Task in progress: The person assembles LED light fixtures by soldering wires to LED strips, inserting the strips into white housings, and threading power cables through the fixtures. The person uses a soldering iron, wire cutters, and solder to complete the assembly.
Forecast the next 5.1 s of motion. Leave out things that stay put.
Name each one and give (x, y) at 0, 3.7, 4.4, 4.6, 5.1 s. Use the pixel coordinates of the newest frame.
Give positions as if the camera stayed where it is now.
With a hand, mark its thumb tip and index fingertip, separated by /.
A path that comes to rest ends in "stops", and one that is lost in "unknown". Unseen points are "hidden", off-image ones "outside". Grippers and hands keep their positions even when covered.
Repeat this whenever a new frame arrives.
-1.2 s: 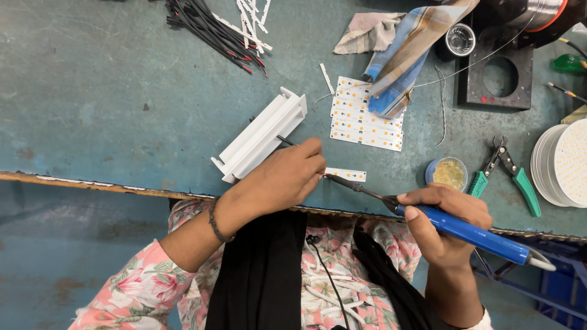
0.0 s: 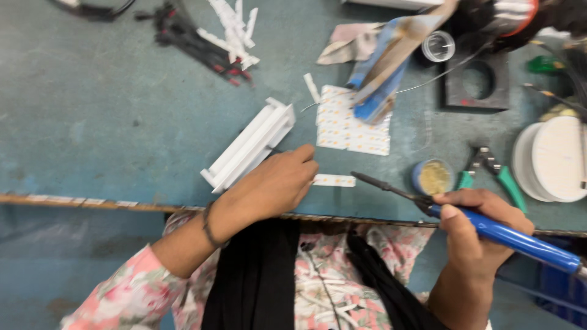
blue soldering iron: (482, 225) (401, 125) (439, 157) (442, 174) (390, 176)
left hand: (310, 181)/(301, 180) (313, 160)/(304, 158) (297, 146)/(293, 142) (297, 145)/(292, 142) (300, 138)/(293, 138)
right hand: (450, 209)/(447, 201) (437, 95)/(416, 92) (453, 150)/(437, 150) (438, 166)/(431, 160) (365, 164)/(372, 157)

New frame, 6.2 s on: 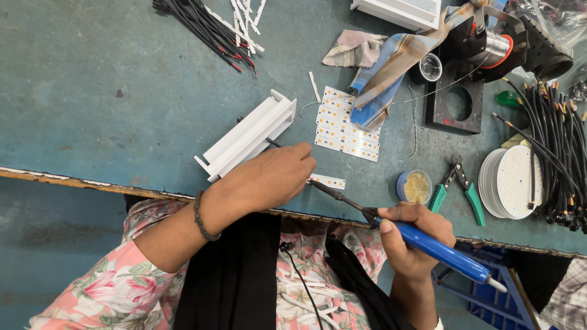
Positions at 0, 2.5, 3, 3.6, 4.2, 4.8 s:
blue soldering iron: (415, 237) hidden hidden (361, 152) (349, 205) (354, 208)
white LED strip: (327, 182) hidden hidden (312, 181) (306, 192) (312, 196)
left hand: (304, 174)/(297, 174) (305, 158)/(312, 151) (305, 171)/(307, 167) (304, 182)/(300, 179) (296, 194)/(294, 189) (300, 193)/(294, 191)

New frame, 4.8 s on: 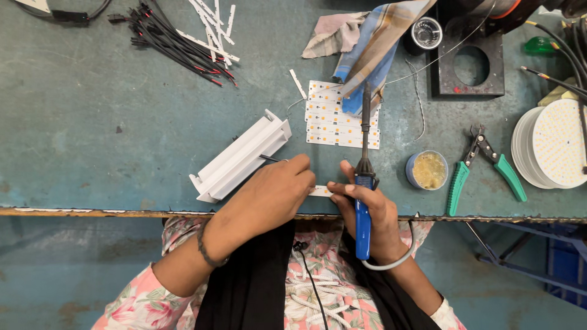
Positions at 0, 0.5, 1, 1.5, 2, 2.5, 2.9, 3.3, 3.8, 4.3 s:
blue soldering iron: (363, 197) (367, 195) (364, 196) (385, 210) (473, 243) (443, 239) (438, 238) (444, 240) (431, 233) (547, 214)
right hand: (334, 197)/(352, 187) (335, 195)/(354, 186) (333, 197)/(353, 187) (358, 205)/(371, 194) (463, 237)/(485, 223) (401, 223)/(402, 210) (392, 223)/(399, 215) (396, 222)/(402, 212) (384, 215)/(386, 208) (508, 183)/(506, 177)

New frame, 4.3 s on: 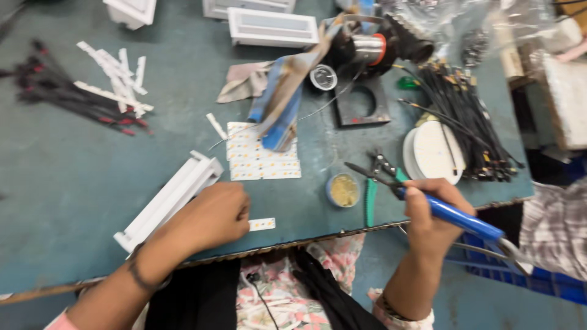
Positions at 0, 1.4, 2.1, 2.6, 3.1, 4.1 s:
blue soldering iron: (442, 209) (373, 245) (357, 244) (361, 244) (407, 231) (363, 206)
white fixture housing with cable: (169, 200) (169, 200) (169, 200) (169, 200) (169, 200) (194, 191)
left hand: (241, 219)/(234, 219) (248, 214)/(243, 211) (250, 218)/(246, 212) (250, 219)/(245, 214) (251, 227)/(253, 206) (202, 213)/(177, 187)
right hand: (412, 189)/(410, 184) (345, 236)/(354, 226) (323, 235)/(324, 226) (327, 235)/(328, 226) (400, 220)/(400, 207) (362, 205)/(360, 184)

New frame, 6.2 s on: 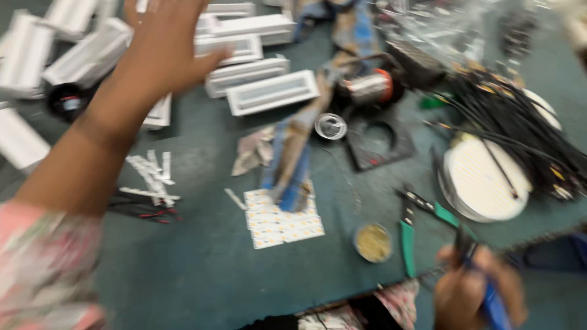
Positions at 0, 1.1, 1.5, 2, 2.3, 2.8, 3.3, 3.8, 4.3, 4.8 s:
blue soldering iron: (482, 280) (457, 125) (457, 125) (457, 125) (457, 125) (457, 125) (457, 125) hidden hidden hidden
white fixture housing: (272, 93) (215, 86) outside outside (134, 306) (223, 289) (246, 283) (219, 293) (207, 304) (204, 309)
black cable with red tips: hidden hidden hidden hidden (174, 181) (359, 276) (337, 285) outside outside outside
right hand: (467, 255)/(469, 242) (454, 215)/(439, 201) (172, 208)/(182, 197) (187, 202)/(180, 190) (210, 202)/(211, 192) (327, 275)/(330, 268) (316, 286)/(317, 282) outside outside outside

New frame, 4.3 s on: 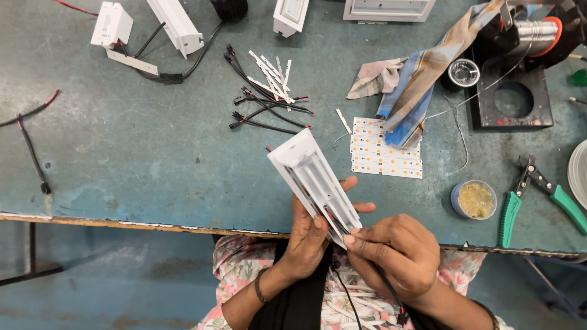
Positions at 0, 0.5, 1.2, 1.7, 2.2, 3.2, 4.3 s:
white fixture housing: (316, 188) (310, 192) (311, 222) (316, 203) (325, 208) (393, 176) (195, 96)
black cable with red tips: (367, 257) (378, 268) (407, 290) (398, 307) (396, 297) (424, 211) (138, 103)
black cable with red tips: (270, 150) (270, 150) (270, 150) (270, 150) (270, 150) (270, 150) (267, 175)
left hand: (318, 219)/(319, 175) (319, 229)/(313, 182) (328, 248)/(337, 200) (326, 242)/(323, 193) (338, 243)/(333, 196) (383, 213)/(375, 167) (205, 128)/(171, 99)
right hand: (348, 246)/(352, 238) (350, 255)/(353, 249) (371, 274)/(373, 268) (359, 272)/(364, 260) (360, 264)/(370, 260) (438, 209)/(456, 212) (321, 161)/(312, 150)

